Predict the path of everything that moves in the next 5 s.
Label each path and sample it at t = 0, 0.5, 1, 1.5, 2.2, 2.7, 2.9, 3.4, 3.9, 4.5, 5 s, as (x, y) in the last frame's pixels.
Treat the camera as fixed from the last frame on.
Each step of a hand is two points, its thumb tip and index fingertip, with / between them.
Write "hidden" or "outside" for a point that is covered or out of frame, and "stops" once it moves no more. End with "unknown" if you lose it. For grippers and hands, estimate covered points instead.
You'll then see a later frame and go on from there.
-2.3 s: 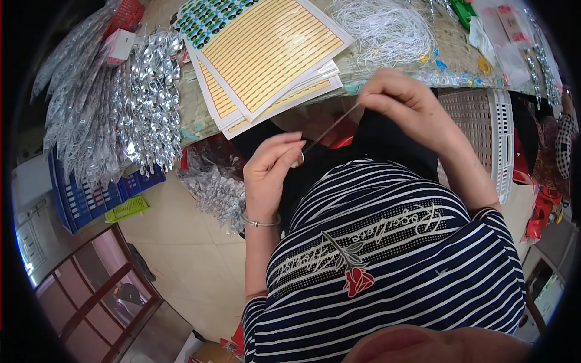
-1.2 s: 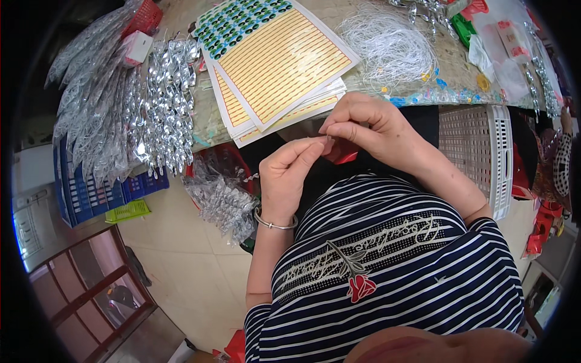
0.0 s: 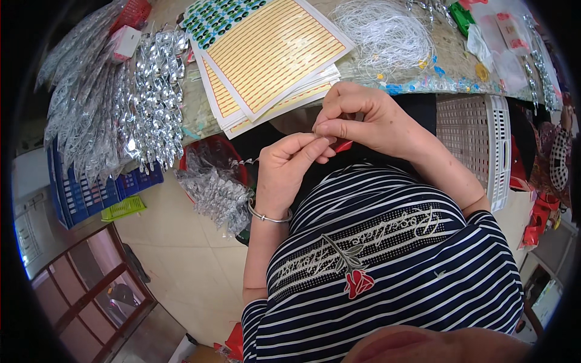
thin white string: (317, 133) (321, 130) (321, 125) (321, 133) (337, 122) (310, 121) (311, 122) (315, 126) (320, 134) (312, 125) (316, 121)
left hand: (322, 143)/(328, 137) (319, 139)/(323, 134) (312, 134)/(316, 126) (318, 142)/(321, 137) (314, 139)/(315, 135) (313, 133)/(318, 128) (310, 132)/(315, 128) (313, 134)/(316, 133) (317, 140)/(320, 142) (313, 136)/(315, 133) (316, 133)/(316, 128)
right hand: (327, 127)/(324, 126) (326, 127)/(327, 128) (337, 112)/(325, 119) (333, 133)/(329, 129) (354, 102)/(351, 114) (330, 140)/(326, 133) (326, 142)/(320, 132) (328, 126)/(332, 125) (320, 125)/(325, 126) (328, 129)/(326, 125) (328, 127)/(330, 121)

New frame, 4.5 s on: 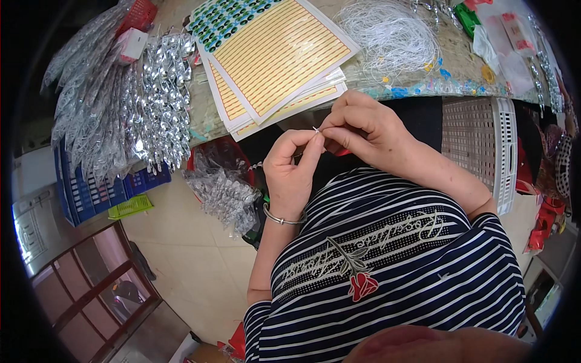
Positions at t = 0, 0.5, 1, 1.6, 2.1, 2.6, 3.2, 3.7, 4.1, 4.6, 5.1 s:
silver spiral ornament: (258, 165) (265, 160) (260, 164) (262, 167) (262, 169) (318, 165) (137, 102) hidden hidden hidden hidden
thin white string: (317, 130) (321, 125) (318, 127) (331, 133) (340, 132) (351, 114) hidden hidden hidden hidden hidden
left hand: (318, 140)/(320, 137) (320, 137)/(321, 132) (316, 136)/(320, 132) (325, 141)/(324, 134) (328, 148)/(332, 144) (318, 180)/(322, 169) (150, 117)/(145, 105) (154, 111)/(142, 105) (102, 141)/(88, 139) (299, 140)/(300, 125) (297, 145)/(300, 132)
right hand: (332, 134)/(330, 129) (332, 131)/(334, 126) (329, 129)/(328, 130) (336, 125)/(332, 130) (347, 98)/(348, 107) (374, 41)/(373, 50) (361, 82)/(355, 89) (360, 73)/(356, 81) (346, 51)/(345, 57) outside outside

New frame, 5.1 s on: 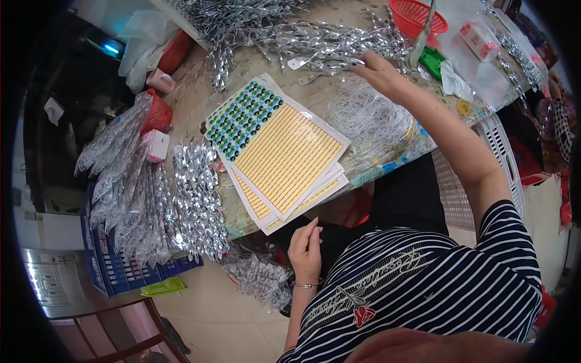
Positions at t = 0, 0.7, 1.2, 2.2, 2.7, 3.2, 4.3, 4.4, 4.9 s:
silver spiral ornament: (331, 60) (319, 57) (355, 207) (339, 220) (324, 221) (326, 219) (317, 216) (314, 209) (318, 209)
thin white string: hidden hidden hidden hidden (431, 112) (344, 217) (332, 219) (332, 214) (330, 203)
left hand: (316, 231)/(316, 221) (320, 232)/(322, 221) (356, 214)/(347, 190) (340, 231)/(346, 225) (334, 227)/(337, 219) (343, 225)/(342, 213) (329, 225)/(332, 222) (321, 222)/(327, 217) (325, 222)/(324, 210)
right hand: (355, 70)/(358, 62) (355, 69)/(352, 60) (361, 205)/(354, 198) (420, 112)/(421, 112) (439, 102)/(436, 107) (356, 211)/(356, 211) (345, 220)/(345, 217) (349, 211)/(348, 207) (345, 202)/(343, 204)

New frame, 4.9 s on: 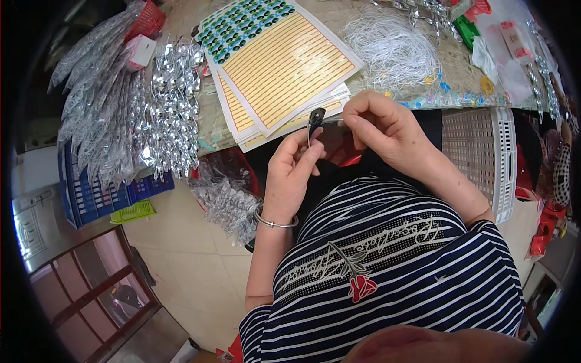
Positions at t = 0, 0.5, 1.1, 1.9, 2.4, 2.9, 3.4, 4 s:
silver spiral ornament: (312, 129) (308, 132) (309, 134) (310, 135) (317, 142) (323, 158) (333, 162) (281, 184)
thin white string: (332, 121) (324, 125) (323, 123) (324, 125) (324, 124) (349, 115) (342, 145) (333, 145)
left hand: (318, 145)/(319, 132) (316, 150)/(309, 125) (318, 152)/(310, 126) (320, 155)/(308, 125) (326, 159)/(312, 126) (329, 164)/(324, 128) (331, 158)/(334, 141) (282, 170)/(287, 167)
right hand: (351, 124)/(347, 126) (341, 128)/(341, 123) (340, 129)/(344, 125) (340, 129)/(343, 127) (335, 127)/(339, 124) (333, 129)/(337, 124) (326, 139)/(328, 138) (387, 116)/(388, 116)

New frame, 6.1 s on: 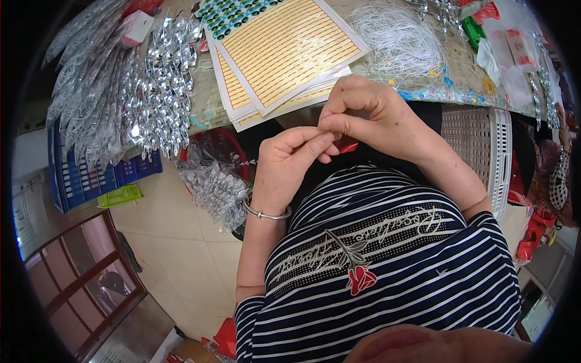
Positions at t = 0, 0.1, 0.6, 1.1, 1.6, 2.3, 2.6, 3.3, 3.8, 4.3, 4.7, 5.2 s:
thin white string: (325, 130) (325, 125) (324, 118) (332, 130) (346, 117) (320, 114) (323, 118) (325, 128) (320, 119) (325, 122) (323, 118) (321, 124)
left hand: (326, 139)/(334, 136) (321, 134)/(327, 129) (317, 132)/(319, 124) (324, 136)/(327, 129) (328, 131)/(329, 122) (322, 127)/(326, 121) (322, 129)/(325, 124) (321, 132)/(326, 132) (321, 131)/(322, 129) stops
right hand: (329, 126)/(329, 125) (329, 117)/(332, 120) (343, 96)/(331, 108) (339, 124)/(338, 120) (367, 103)/(371, 115) (337, 138)/(334, 128) (340, 127)/(342, 120) (326, 118)/(322, 121) (337, 125)/(332, 120) (338, 130)/(335, 119) (333, 125)/(337, 122) (330, 121)/(331, 125)

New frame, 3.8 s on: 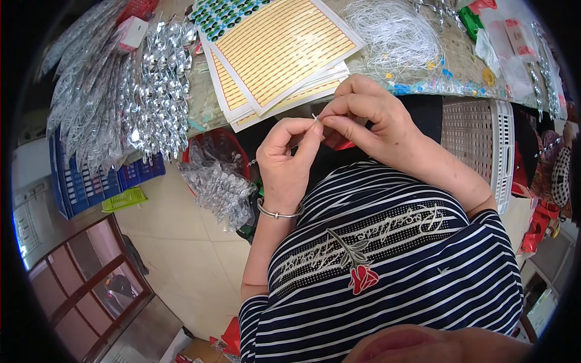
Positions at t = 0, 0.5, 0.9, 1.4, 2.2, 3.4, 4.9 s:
silver spiral ornament: (252, 162) (256, 160) (253, 162) (249, 160) (260, 182) (138, 94) hidden
thin white string: (316, 117) (321, 120) (318, 116) (317, 122) (344, 121) hidden hidden
silver spiral ornament: hidden hidden hidden hidden hidden outside (229, 71)
left hand: (317, 129)/(318, 126) (322, 130)/(320, 126) (317, 128)/(321, 125) (318, 129)/(319, 125) (326, 162)/(329, 157) (150, 106)/(139, 90) (220, 73)/(234, 58)
right hand: (333, 123)/(328, 117) (334, 127)/(331, 117) (329, 123)/(333, 119) (327, 119)/(328, 122) (369, 52)/(370, 61) outside (432, 55)/(430, 52)

